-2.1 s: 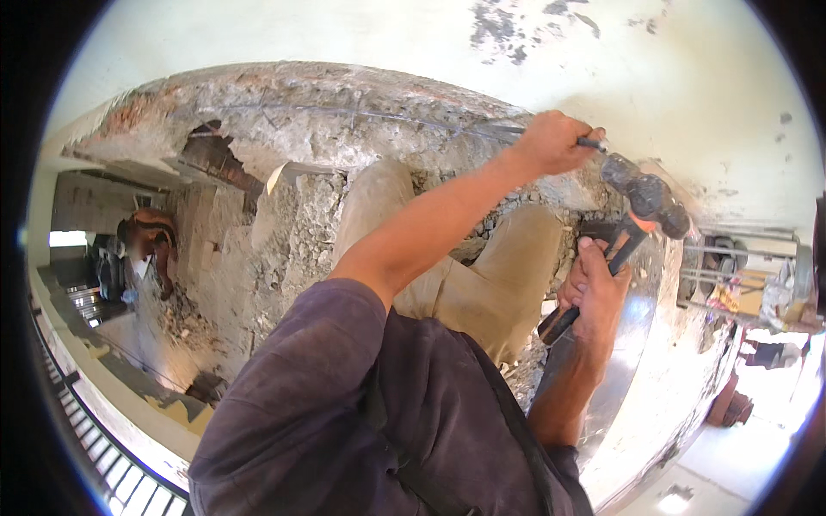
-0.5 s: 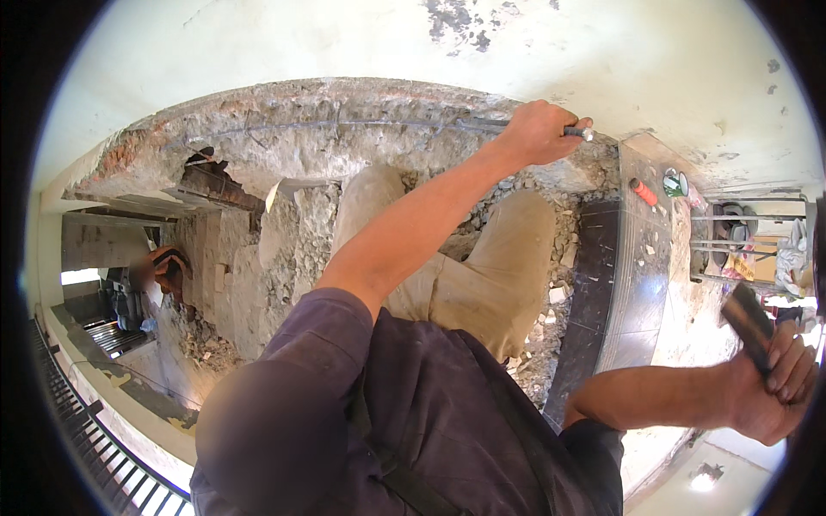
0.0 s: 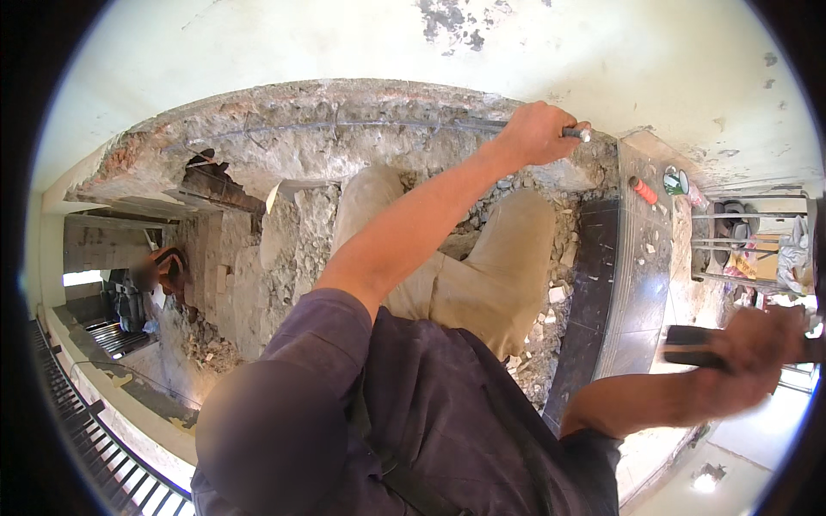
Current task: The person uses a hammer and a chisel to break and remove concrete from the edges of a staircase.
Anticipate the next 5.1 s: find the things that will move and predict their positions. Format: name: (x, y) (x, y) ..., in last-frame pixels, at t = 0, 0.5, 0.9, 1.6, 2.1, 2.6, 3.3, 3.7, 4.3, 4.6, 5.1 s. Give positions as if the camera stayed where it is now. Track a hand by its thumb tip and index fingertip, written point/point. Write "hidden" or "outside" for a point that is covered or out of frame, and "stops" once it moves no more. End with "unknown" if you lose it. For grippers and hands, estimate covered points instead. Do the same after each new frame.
ball-peen hammer with black and orange handle: (768, 348) (665, 254) (614, 224) (607, 305) (614, 325) (596, 280) (613, 294) (654, 327) (644, 298) (683, 300) (627, 250)
long steel chisel: (527, 128) (527, 130) (526, 132) (582, 129) (555, 178) (546, 160) (538, 162) (544, 144) (548, 141) (546, 135) (539, 126)
left hand: (586, 135)/(570, 133) (576, 145)/(569, 140) (578, 145)/(565, 143) (637, 150)/(611, 147) (596, 200)/(586, 199) (587, 191)/(586, 189) (571, 190)/(580, 185) (592, 168)/(584, 164) (599, 164)/(586, 160) (598, 154)/(578, 151) (589, 144)/(581, 135)
right hand: (785, 330)/(764, 317) (623, 249)/(622, 268) (581, 231)/(574, 244) (581, 302)/(579, 322) (589, 318)/(584, 329) (568, 272)/(564, 284) (586, 291)/(585, 297) (669, 303)/(656, 311) (643, 277)/(633, 289) (651, 285)/(644, 295) (594, 247)/(599, 270)

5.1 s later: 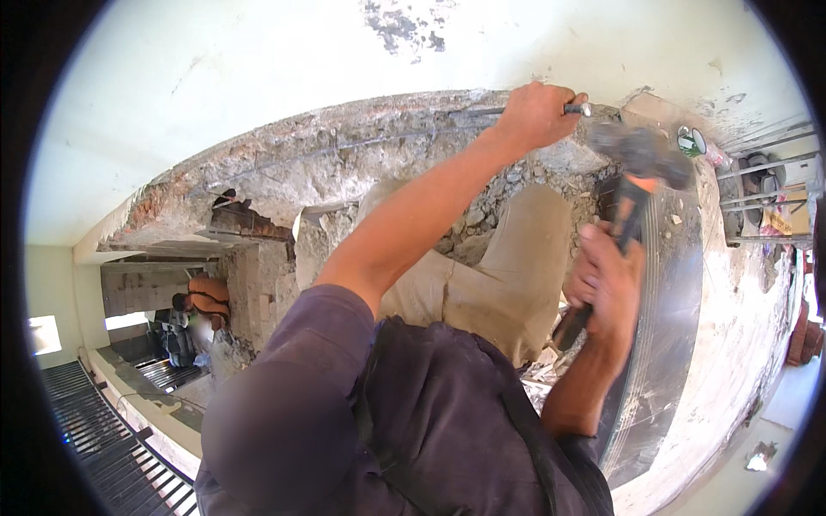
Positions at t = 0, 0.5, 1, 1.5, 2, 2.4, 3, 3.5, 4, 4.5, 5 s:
ball-peen hammer with black and orange handle: (627, 222) (600, 200) (714, 258) (795, 309) (767, 307) (628, 208) (643, 273) (701, 300) (739, 291) (691, 233) (631, 211)
long steel chisel: (521, 111) (524, 106) (525, 107) (522, 104) (522, 104) (520, 128) (542, 153) (540, 134) (540, 130) (539, 129) (531, 121)
left hand: (575, 117)/(567, 110) (576, 108)/(570, 104) (579, 104)/(569, 104) (575, 107)/(567, 101) (574, 107)/(562, 104) (569, 138)/(553, 142) (588, 168)/(581, 166) (599, 151)/(575, 152) (595, 145)/(582, 142) (593, 142)/(580, 139) (585, 118)/(568, 126)
right hand: (589, 226)/(600, 250) (568, 212)/(575, 227) (707, 215)/(699, 237) unknown

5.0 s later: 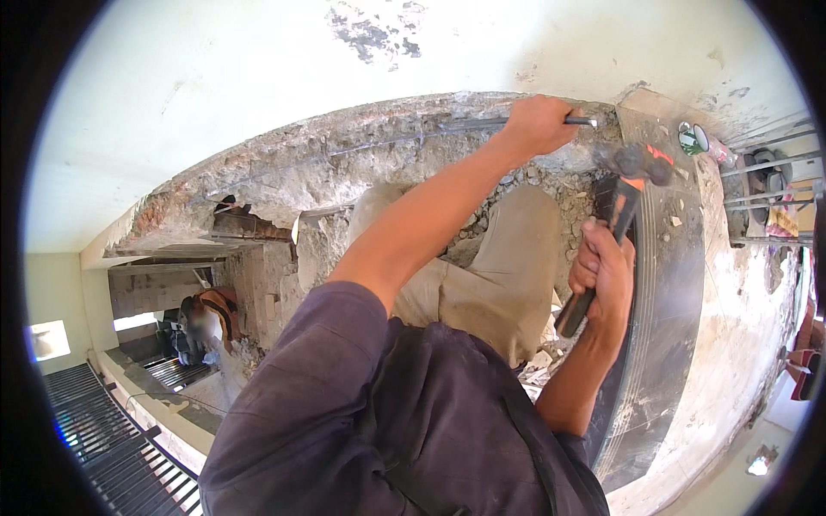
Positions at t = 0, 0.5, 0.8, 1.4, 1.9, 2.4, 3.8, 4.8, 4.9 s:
ball-peen hammer with black and orange handle: (621, 219) (710, 275) (648, 216) (596, 190) (737, 284) hidden (597, 335) (553, 319) (545, 320)
long steel chisel: (521, 121) (474, 112) (468, 107) (470, 104) (473, 102) (474, 100) (521, 184) (455, 196) (467, 199)
left hand: (578, 118)/(561, 126) (509, 77)/(505, 107) (504, 64)/(500, 97) (504, 62)/(502, 97) (508, 63)/(505, 97) (514, 68)/(503, 99) (560, 180)/(541, 188) (500, 194)/(474, 209) (511, 191)/(486, 210)
right hand: (592, 226)/(600, 247) (688, 263)/(676, 262) (603, 184)/(600, 207) (582, 180)/(583, 196) (719, 203)/(691, 203) unknown

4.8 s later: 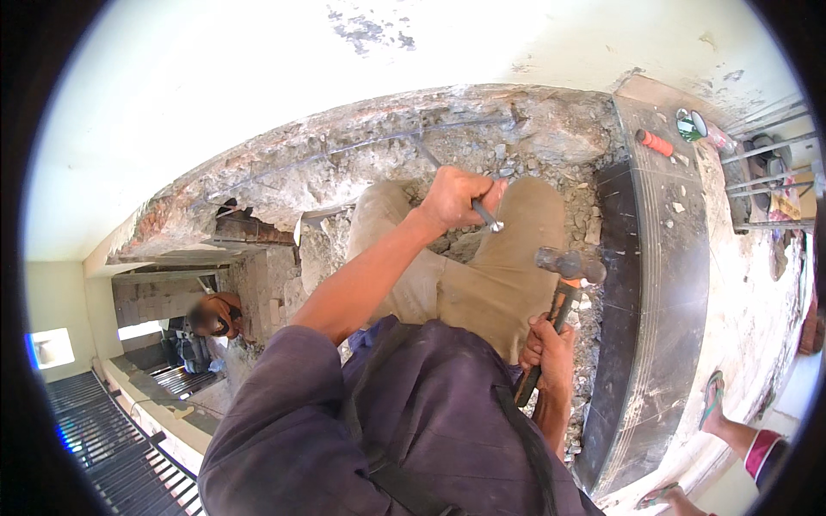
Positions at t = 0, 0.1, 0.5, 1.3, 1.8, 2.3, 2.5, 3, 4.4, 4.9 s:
ball-peen hammer with black and orange handle: (559, 310) (551, 310) (535, 301) (682, 345) (737, 381) (711, 321) (736, 360) (702, 326) (658, 282) (656, 276)
long steel chisel: (456, 187) (467, 188) (498, 74) (571, 139) (585, 138) (580, 132) (584, 133) (588, 146) (579, 139) (577, 146)
left hand: (500, 184)/(475, 200) (510, 179)/(486, 199) (538, 52)/(532, 86) (618, 150)/(598, 152) (637, 149)/(615, 153) (630, 137)/(610, 140) (630, 147)/(618, 146) (629, 164)/(620, 159) (616, 157)/(615, 150) (615, 158)/(604, 157)
right hand: (535, 320)/(542, 332) (526, 319)/(536, 331) (513, 307)/(519, 328) (690, 325)/(666, 330) (764, 360)/(726, 375) (716, 294)/(689, 329) (754, 330)/(729, 351) (711, 292)/(694, 302) (654, 275)/(646, 293) (638, 262)/(636, 272)

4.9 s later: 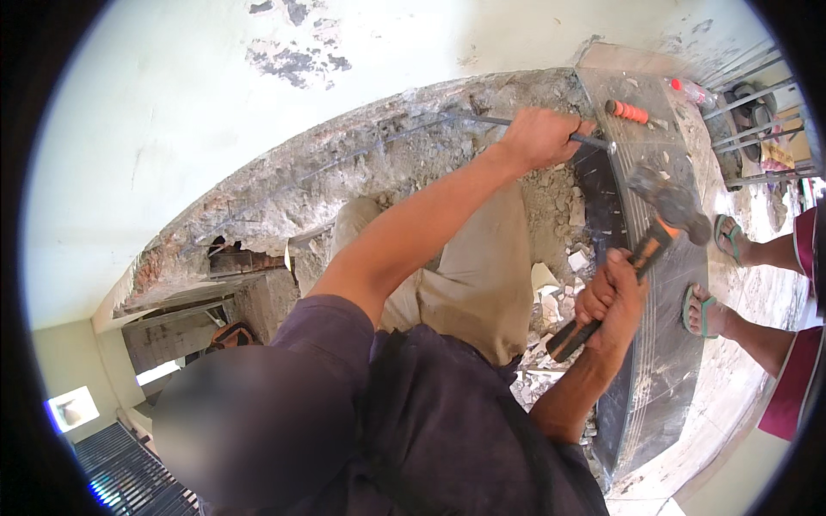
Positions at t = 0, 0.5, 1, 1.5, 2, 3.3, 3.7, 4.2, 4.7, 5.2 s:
ball-peen hammer with black and orange handle: (639, 262) (663, 313) (610, 277) (647, 288) (662, 326) (728, 254) (483, 232) (510, 274) (640, 300) (580, 263)
long steel chisel: (539, 130) (503, 114) (460, 126) (404, 130) (365, 141) (366, 117) (245, 151) (428, 170) (438, 147) (441, 148)
left hand: (582, 137)/(570, 137) (556, 96)/(539, 112) (500, 99)/(490, 120) (444, 79)/(438, 118) (389, 109)/(388, 137) (394, 78)/(392, 110) (232, 115)/(251, 130) (457, 178)/(472, 161) (484, 147)/(474, 149) (493, 136)/(483, 136)
right hand: (616, 250)/(616, 260) (647, 299)/(642, 305) (567, 253)/(561, 262) (609, 258)/(606, 275) (650, 293)/(629, 315) (766, 191)/(708, 273) (452, 240)/(468, 257) (487, 281)/(502, 301) (614, 289)/(611, 294) (548, 265)/(549, 272)

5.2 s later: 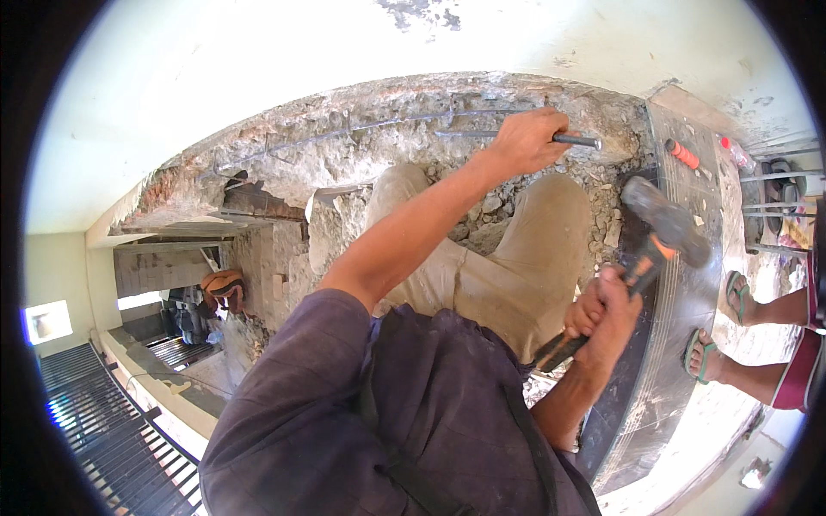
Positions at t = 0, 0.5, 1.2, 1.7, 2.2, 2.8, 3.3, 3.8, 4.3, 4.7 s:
ball-peen hammer with black and orange handle: (638, 276) (703, 326) (661, 255) (736, 301) (762, 311) (765, 318) (751, 322) (687, 257) (593, 239) (573, 274)
long steel chisel: (519, 135) (517, 127) (517, 119) (521, 117) (520, 118) (520, 119) (519, 122) (515, 116) (478, 107) (255, 139)
left hand: (573, 140)/(560, 137) (577, 116)/(556, 136) (572, 112)/(553, 130) (569, 115)/(554, 123) (566, 120)/(558, 122) (566, 127)/(561, 119) (560, 130)/(556, 123) (556, 122)/(548, 122) (504, 91)/(495, 100) (219, 97)/(240, 118)
right hand: (610, 270)/(607, 278) (702, 301)/(683, 308) (663, 231)/(651, 249) (736, 250)/(718, 272) (771, 272)/(754, 306) (779, 289)/(757, 314) (762, 288)/(746, 322) (672, 246)/(668, 279) (568, 240)/(574, 258) (552, 276)/(557, 288)

